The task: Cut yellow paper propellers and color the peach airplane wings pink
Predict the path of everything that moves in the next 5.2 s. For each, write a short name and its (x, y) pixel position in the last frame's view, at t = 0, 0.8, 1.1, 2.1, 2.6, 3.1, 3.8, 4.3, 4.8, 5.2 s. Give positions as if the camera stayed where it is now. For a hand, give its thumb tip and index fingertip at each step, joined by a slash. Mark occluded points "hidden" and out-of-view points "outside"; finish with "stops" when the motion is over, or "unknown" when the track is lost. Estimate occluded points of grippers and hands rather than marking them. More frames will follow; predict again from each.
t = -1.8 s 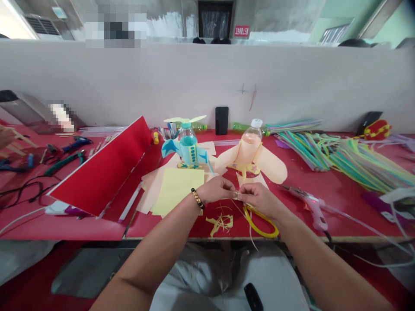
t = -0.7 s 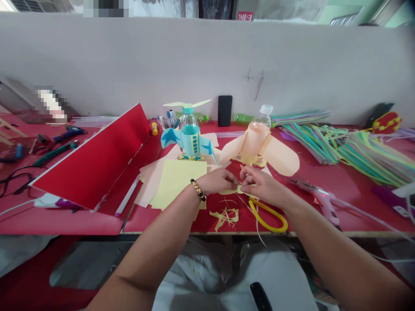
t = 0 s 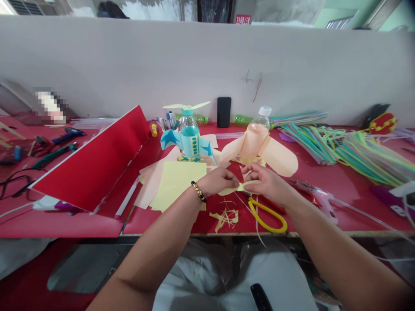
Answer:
yellow paper propeller: (240, 187) (239, 192) (239, 192) (238, 190) (239, 189) (247, 187) (270, 103) (269, 107) stops
left hand: (240, 185)/(239, 187) (241, 187)/(239, 189) (241, 187)/(236, 190) (240, 186)/(236, 189) (239, 185)/(235, 188) (246, 182)/(241, 185) (266, 103)/(260, 104) (263, 108)/(257, 107) (263, 108)/(257, 109) (265, 111)/(257, 107)
right hand: (243, 187)/(244, 175) (241, 189)/(240, 177) (241, 188)/(240, 177) (240, 188)/(238, 176) (241, 186)/(240, 175) (249, 183)/(249, 172) (267, 102)/(268, 93) unknown

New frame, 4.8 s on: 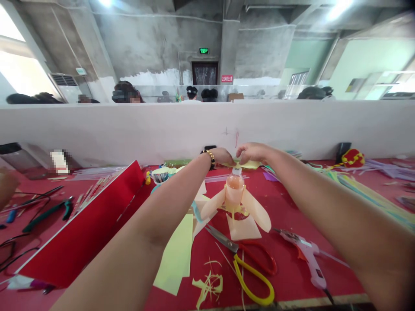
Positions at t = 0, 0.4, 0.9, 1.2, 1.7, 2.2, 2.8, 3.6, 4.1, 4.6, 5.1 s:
yellow paper propeller: (240, 165) (239, 166) (239, 166) (238, 166) (239, 166) (238, 165) (240, 166) (241, 165) (250, 217) (246, 301) outside
left hand: (236, 167)/(232, 167) (237, 171)/(231, 165) (239, 170)/(232, 164) (240, 170)/(232, 163) (240, 164)/(233, 162) (238, 158)/(229, 161) (242, 170)/(232, 167) (243, 165)/(237, 163) (247, 231)/(243, 219) (251, 303)/(249, 289) outside
right hand: (239, 164)/(237, 158) (236, 167)/(237, 159) (238, 167)/(237, 161) (239, 167)/(237, 161) (239, 168)/(235, 161) (238, 168)/(234, 159) (238, 168)/(235, 159) (242, 165)/(241, 163) (248, 220)/(250, 219) (244, 300)/(245, 288) outside

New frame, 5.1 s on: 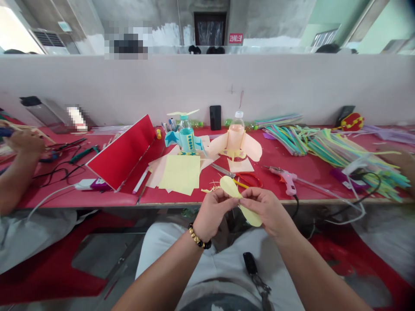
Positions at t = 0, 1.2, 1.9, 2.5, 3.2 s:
yellow paper propeller: (240, 200) (237, 214) (237, 210) (234, 206) (233, 207)
left hand: (242, 199)/(237, 201) (229, 207)/(236, 203) (228, 202)/(236, 198) (235, 198)/(234, 204) (235, 196)/(232, 203)
right hand: (238, 200)/(241, 201) (236, 200)/(235, 205) (236, 196)/(237, 201) (234, 197)/(234, 199) (234, 195)/(233, 198)

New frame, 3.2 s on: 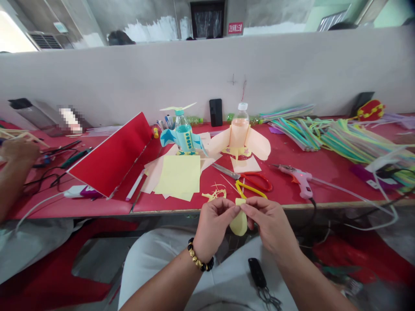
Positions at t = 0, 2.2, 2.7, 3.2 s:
yellow paper propeller: (239, 219) (238, 205) (239, 208) (237, 208)
scissors with red and yellow handles: (241, 180) (255, 226) stops
left hand: (242, 205)/(237, 213) (240, 192)/(232, 196) (241, 195)/(233, 199) (242, 196)/(233, 199)
right hand: (241, 204)/(239, 207) (264, 252)/(248, 239) (267, 253)/(252, 251) (270, 252)/(255, 254)

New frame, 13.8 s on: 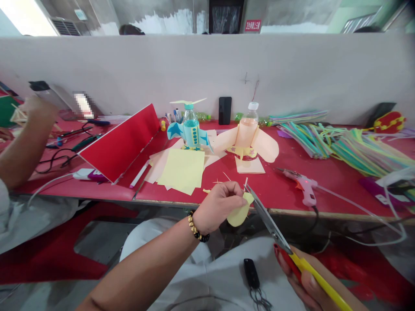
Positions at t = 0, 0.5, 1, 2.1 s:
yellow paper propeller: (240, 211) (235, 212) (235, 212) (266, 183)
scissors with red and yellow handles: (285, 247) (285, 240) (285, 235) (272, 193)
left hand: (251, 203)/(240, 200) (248, 206)/(238, 200) (247, 204)/(238, 201) (275, 176)/(264, 178)

